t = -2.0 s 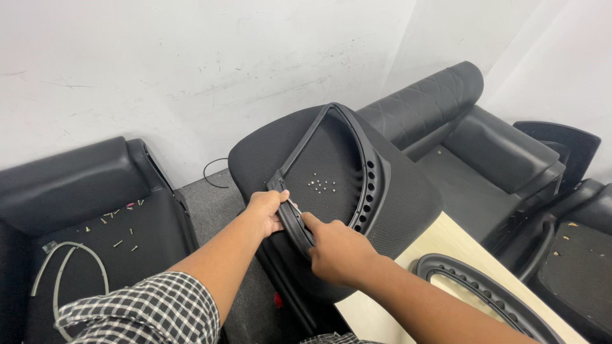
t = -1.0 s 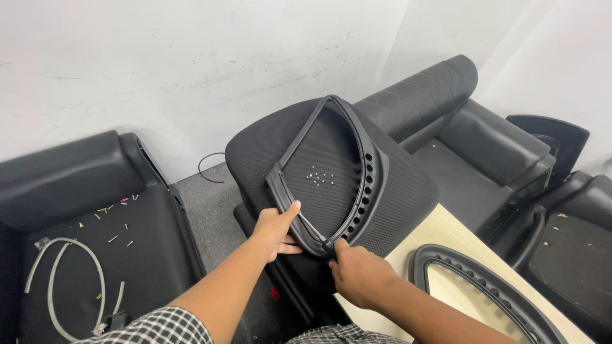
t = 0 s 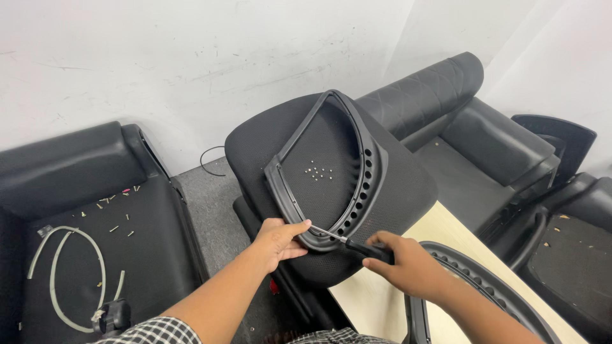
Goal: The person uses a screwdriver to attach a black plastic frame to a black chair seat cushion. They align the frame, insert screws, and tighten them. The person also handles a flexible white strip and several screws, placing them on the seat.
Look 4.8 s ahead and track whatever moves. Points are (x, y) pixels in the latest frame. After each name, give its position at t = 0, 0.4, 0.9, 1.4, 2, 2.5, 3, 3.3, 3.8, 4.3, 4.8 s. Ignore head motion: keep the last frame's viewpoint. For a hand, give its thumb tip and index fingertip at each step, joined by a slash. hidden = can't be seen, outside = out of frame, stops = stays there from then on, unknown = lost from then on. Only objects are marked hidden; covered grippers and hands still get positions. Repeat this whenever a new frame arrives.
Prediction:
black plastic armrest frame: (327, 172) (327, 165) (322, 161) (322, 157) stops
black-handled screwdriver: (352, 245) (351, 215) (335, 201) (338, 199) (328, 200) (315, 197) hidden hidden hidden hidden (306, 197)
left hand: (308, 223)/(302, 227) (303, 210)/(297, 210) (289, 202)/(289, 209) (281, 190)/(291, 202) (280, 192)/(288, 206) (288, 203)/(292, 207) (289, 210)/(290, 209) (297, 222)/(294, 206) (304, 210)/(295, 209) (302, 213)/(291, 209) (301, 220)/(293, 206)
right hand: (365, 264)/(370, 255) (359, 229)/(362, 210) (352, 208)/(344, 190) (358, 204)/(352, 186) (337, 206)/(336, 189) (335, 201)/(328, 182) (321, 204)/(322, 188) (312, 213)/(310, 193) (303, 214)/(301, 201) (318, 210)/(312, 190) (317, 195)/(318, 188)

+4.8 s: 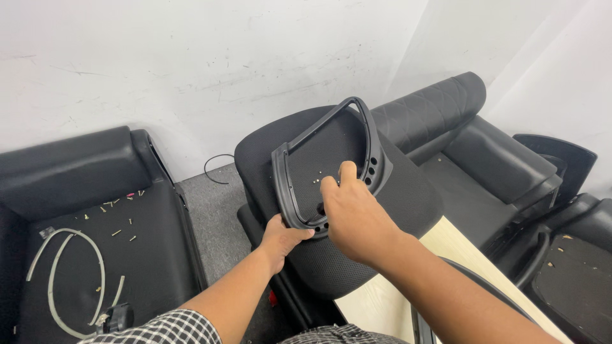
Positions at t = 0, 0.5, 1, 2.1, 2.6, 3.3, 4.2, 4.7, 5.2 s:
black plastic armrest frame: (330, 169) (329, 171) (336, 171) (332, 173) (330, 175) (327, 183) stops
black-handled screwdriver: (322, 208) (340, 205) (357, 229) (373, 203) (381, 211) (377, 215) (350, 204) (355, 201) (350, 201)
left hand: (312, 231)/(303, 216) (307, 228)/(299, 219) (299, 215)/(303, 216) (316, 223)/(306, 223) (305, 234)/(304, 223) (276, 217)/(273, 213) (285, 247)/(252, 197) (308, 242)/(306, 206) (331, 267)/(329, 216)
right hand: (333, 206)/(334, 200) (351, 190)/(360, 194) (385, 229)/(382, 234) (397, 209)/(395, 195) (411, 219)/(396, 217) (407, 221)/(394, 220) (368, 215)/(367, 215) (356, 220)/(366, 217) (352, 223)/(363, 219)

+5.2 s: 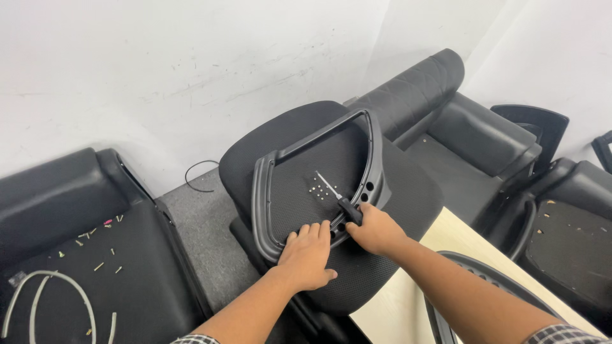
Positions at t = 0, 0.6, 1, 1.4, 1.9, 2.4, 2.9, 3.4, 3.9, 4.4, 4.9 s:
black plastic armrest frame: (319, 188) (331, 191) (325, 185) (330, 186) (325, 200) (340, 193) (334, 189) (332, 190) (333, 192) (328, 189) (325, 189)
black-handled screwdriver: (344, 204) (361, 206) (367, 200) (358, 207) (369, 204) (362, 209) (365, 206) (359, 210) (357, 211) (358, 219) (354, 220)
left hand: (334, 277)/(325, 223) (303, 253)/(309, 235) (293, 250)/(293, 211) (346, 272)/(331, 213) (308, 261)/(308, 227) (337, 272)/(344, 219) (353, 279)/(353, 230) (354, 274)/(354, 231) (345, 261)/(350, 232) (342, 271)/(340, 230) (355, 269)/(341, 239)
right hand: (350, 226)/(359, 220) (367, 228)/(378, 228) (377, 218)/(388, 215) (368, 224)/(378, 217) (378, 221)/(390, 218) (365, 232)/(381, 232) (371, 223)/(384, 219) (370, 227)/(380, 224) (367, 229)/(377, 225) (368, 235)/(376, 233) (364, 238)/(373, 233)

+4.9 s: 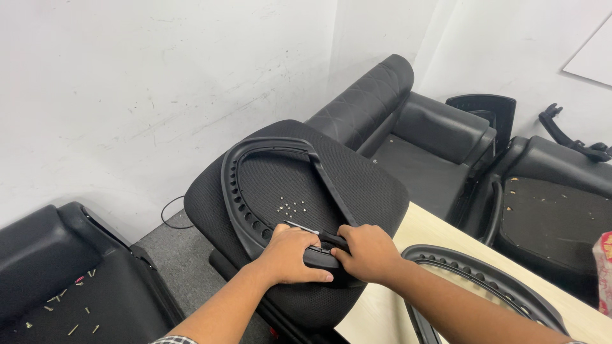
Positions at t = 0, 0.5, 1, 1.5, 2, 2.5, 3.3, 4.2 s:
black-handled screwdriver: (323, 235) (326, 234) (328, 234) (329, 235) (324, 235) (327, 237) (371, 220) (386, 233)
left hand: (328, 284)/(314, 255) (327, 296)/(320, 251) (329, 288)/(324, 254) (337, 280)/(328, 251) (333, 291)/(325, 246) (304, 277)/(298, 232) (296, 236)/(256, 205) (263, 250)/(264, 247)
right hand: (334, 251)/(343, 244) (332, 254)/(346, 245) (333, 254)/(345, 244) (335, 253)/(349, 243) (328, 251)/(346, 243) (330, 251)/(350, 249) (358, 236)/(371, 254) (368, 247)/(378, 257)

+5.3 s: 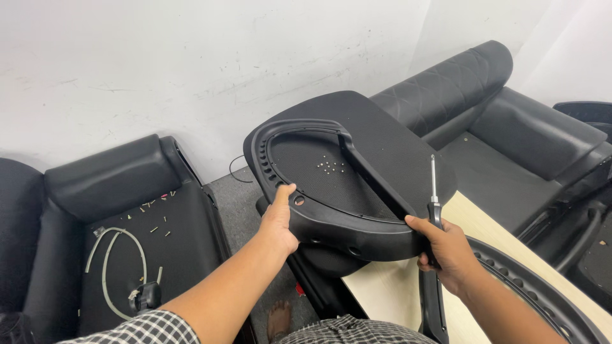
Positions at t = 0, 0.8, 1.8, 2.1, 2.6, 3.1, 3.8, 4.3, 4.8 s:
black plastic armrest frame: (330, 191) (278, 171) (157, 190) (134, 201) (119, 230) (135, 251) (153, 262) stops
black-handled screwdriver: (434, 208) (362, 186) (210, 175) (187, 174) (159, 187) (170, 203) (186, 228) (152, 214) (131, 217)
left hand: (295, 187)/(285, 201) (245, 185)/(239, 187) (125, 210)/(131, 206) (101, 220)/(106, 218) (86, 244)/(104, 252) (118, 269)/(136, 277) (146, 293)/(152, 302) (146, 217)/(155, 222) (122, 209)/(130, 211)
right hand: (409, 218)/(415, 231) (342, 196)/(356, 210) (196, 187)/(212, 194) (177, 188)/(190, 192) (154, 201)/(167, 199) (168, 218)/(176, 212) (190, 239)/(196, 235) (154, 218)/(160, 222) (160, 193)/(170, 198)

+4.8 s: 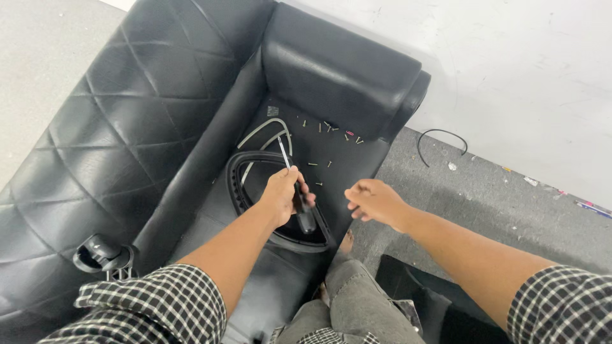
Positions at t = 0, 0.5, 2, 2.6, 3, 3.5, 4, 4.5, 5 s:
black-handled screwdriver: (295, 189) (299, 178) (310, 184) (311, 185) (324, 163) stops
bunch of metal screws: (321, 163) (321, 163) (321, 163) (325, 166) (320, 153) (320, 146) (325, 150) (329, 154) (323, 152)
left hand: (294, 168)/(300, 182) (311, 161)/(306, 180) (309, 155)/(316, 171) (302, 159)/(322, 171) (312, 145)/(328, 145) (318, 135)/(325, 143) (321, 140)/(331, 147) (325, 141)/(336, 143) (322, 142)/(326, 149)
right hand: (347, 192)/(350, 199) (349, 176)/(354, 168) (335, 163)/(335, 157) (327, 170)/(332, 167) (336, 150)/(342, 144) (356, 133)/(374, 129) (362, 129)/(363, 128) (333, 140)/(337, 139) (333, 139)/(328, 120)

